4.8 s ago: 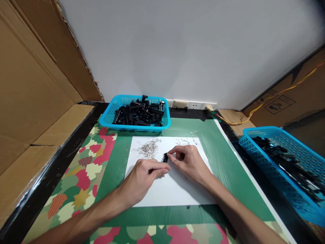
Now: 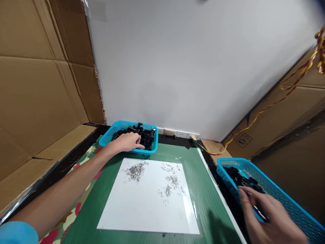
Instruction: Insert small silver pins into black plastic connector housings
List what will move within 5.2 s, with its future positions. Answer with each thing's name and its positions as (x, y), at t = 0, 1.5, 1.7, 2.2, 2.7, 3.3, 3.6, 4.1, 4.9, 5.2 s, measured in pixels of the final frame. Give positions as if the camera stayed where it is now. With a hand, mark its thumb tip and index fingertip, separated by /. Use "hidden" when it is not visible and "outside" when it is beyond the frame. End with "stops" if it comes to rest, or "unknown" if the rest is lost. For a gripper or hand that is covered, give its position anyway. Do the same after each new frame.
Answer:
black plastic connector housing: hidden (128, 137) (125, 131) (148, 179) (140, 192) (140, 179) (142, 181) (141, 185) (150, 179) (151, 181)
thin metal rod tool: hidden (171, 195) (180, 194) (158, 169) (155, 177) (155, 178) (158, 182) (162, 187) (153, 197) (152, 204)
left hand: (144, 147)/(136, 145) (129, 139)/(128, 139) (131, 131)/(132, 131) (151, 173)/(149, 174) (149, 177)/(149, 182) (149, 178)/(148, 181) (150, 181)/(149, 184) (153, 188)/(150, 189) (151, 192)/(148, 198) (148, 193)/(144, 202)
right hand: (230, 195)/(231, 189) (172, 195)/(171, 202) (172, 186)/(172, 194) (156, 168)/(157, 173) (153, 177)/(153, 179) (151, 180)/(152, 182) (153, 181)/(152, 180) (153, 184)/(154, 190) (155, 190)/(147, 187) (156, 192)/(147, 192)

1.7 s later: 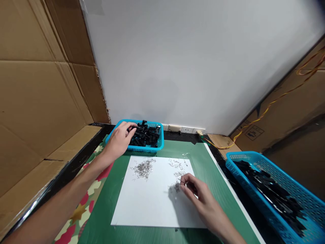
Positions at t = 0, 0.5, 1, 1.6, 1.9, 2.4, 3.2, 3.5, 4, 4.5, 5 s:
black plastic connector housing: (131, 129) (157, 176) (150, 189) (149, 176) (151, 178) (151, 182) (159, 176) stops
thin metal rod tool: (191, 190) (167, 166) (164, 174) (165, 175) (167, 178) (171, 184) (164, 194) (164, 201) (162, 201) (171, 195) (168, 194)
left hand: (136, 129)/(137, 129) (159, 170)/(158, 171) (158, 174)/(159, 180) (158, 175)/(157, 178) (160, 178)/(158, 181) (163, 185)/(160, 185) (161, 189)/(158, 195) (158, 190)/(155, 199) (160, 189)/(158, 199) (162, 189)/(157, 202) (156, 184)/(160, 175)
right hand: (182, 183)/(182, 190) (165, 165)/(166, 170) (162, 174)/(162, 177) (160, 177)/(161, 179) (163, 178)/(162, 177) (163, 181)/(164, 187) (166, 187)/(157, 185) (166, 189)/(157, 190) (168, 192)/(157, 191) (171, 185)/(161, 180) (169, 180)/(164, 183)

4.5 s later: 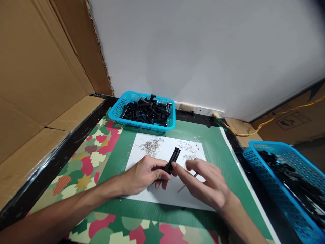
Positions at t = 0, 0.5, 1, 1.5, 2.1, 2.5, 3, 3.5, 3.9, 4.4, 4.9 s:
black plastic connector housing: (172, 161) (173, 159) (170, 160) (167, 164) (167, 165) (167, 163) (161, 147) (148, 138) (149, 134) (151, 137) (152, 138)
thin metal rod tool: (187, 183) (181, 179) hidden hidden hidden (179, 164) (193, 149) (174, 154) (166, 145) (164, 147) (164, 151)
left hand: (174, 173)/(166, 185) (166, 166)/(171, 158) (164, 165)/(167, 164) (164, 166)/(164, 169) (163, 166)/(163, 172) (163, 166)/(166, 170) (161, 150)/(162, 145) (151, 136)/(150, 137) (150, 139)/(149, 140) (153, 144)/(151, 144) (153, 147)/(152, 144)
right hand: (185, 170)/(175, 166) (182, 164)/(177, 167) (185, 158)/(174, 153) (171, 158)/(172, 163) (170, 159)/(169, 165) (170, 161)/(168, 167) (189, 147)/(187, 151) (173, 153)/(169, 157) (162, 149)/(162, 148) (165, 151)/(164, 155) (164, 153)/(160, 156)

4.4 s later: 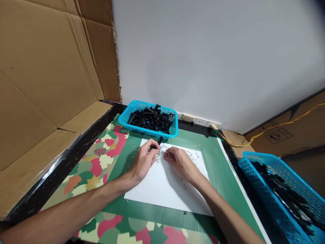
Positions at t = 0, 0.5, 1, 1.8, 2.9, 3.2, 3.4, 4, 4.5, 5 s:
black plastic connector housing: (158, 142) (158, 143) (159, 144) (161, 145) (174, 155) (173, 152) (171, 151) (172, 157) stops
thin metal rod tool: (168, 153) (168, 156) (169, 162) (176, 156) hidden hidden hidden hidden hidden hidden
left hand: (160, 149)/(158, 150) (159, 152)/(158, 150) (160, 152)/(159, 151) (161, 154)/(160, 152) (174, 159)/(172, 162) (172, 156)/(168, 161) (171, 156)/(168, 160) (173, 158)/(170, 164) stops
right hand: (169, 157)/(168, 161) (168, 159)/(164, 161) (174, 164)/(172, 168) (176, 160)/(173, 161) (175, 159)/(173, 156) (175, 160)/(172, 157) (173, 159)/(173, 160) (180, 154)/(180, 158) (176, 158)/(176, 162) (175, 158)/(175, 163)

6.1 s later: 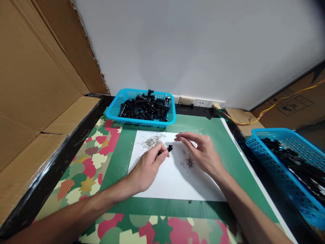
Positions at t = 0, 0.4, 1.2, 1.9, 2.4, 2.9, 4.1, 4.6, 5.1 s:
black plastic connector housing: (168, 149) (168, 150) (169, 149) (169, 150) (169, 151) (170, 178) (174, 202) (178, 204) (175, 202)
thin metal rod tool: (183, 140) (180, 137) (179, 140) (178, 140) (178, 140) hidden hidden (125, 154) (124, 149)
left hand: (168, 150)/(167, 158) (166, 148)/(166, 156) (166, 148)/(165, 156) (165, 149)/(164, 157) (166, 150)/(166, 158) (176, 183)/(170, 189) (179, 202)/(170, 204) (179, 207)/(174, 207) (177, 204)/(169, 206)
right hand: (181, 137)/(177, 139) (178, 134)/(182, 138) (176, 135)/(181, 140) (175, 136)/(178, 141) (176, 133)/(177, 136) (146, 132)/(146, 134) (123, 134)/(124, 137) (133, 148)/(133, 151) (130, 143)/(131, 148)

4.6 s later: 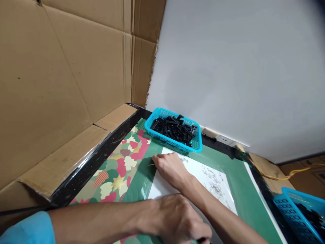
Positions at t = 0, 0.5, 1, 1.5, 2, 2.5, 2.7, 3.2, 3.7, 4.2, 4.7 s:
black plastic connector housing: (201, 240) (199, 236) (193, 181) (196, 187) (194, 184) (192, 183) (193, 183) (195, 183) (194, 178) stops
thin metal rod tool: (151, 165) (152, 160) (176, 174) (214, 196) (203, 198) (209, 183) (210, 182) (211, 180) (205, 176) (204, 177) (200, 178)
left hand: outside/(196, 242) (201, 239)/(193, 238) (198, 172)/(192, 188) (201, 174)/(194, 176) (198, 173)/(189, 178) (198, 176)/(190, 181) (200, 177)/(191, 183) (198, 173)/(191, 181) (194, 170)/(189, 177) stops
right hand: (160, 162)/(158, 164) (160, 157)/(158, 161) (203, 169)/(200, 170) (207, 181)/(203, 180) (206, 185)/(198, 180) (204, 178)/(202, 182) (206, 176)/(203, 181) (202, 180)/(201, 184) (201, 179)/(200, 187) (201, 180)/(210, 192) (199, 179)/(208, 193)

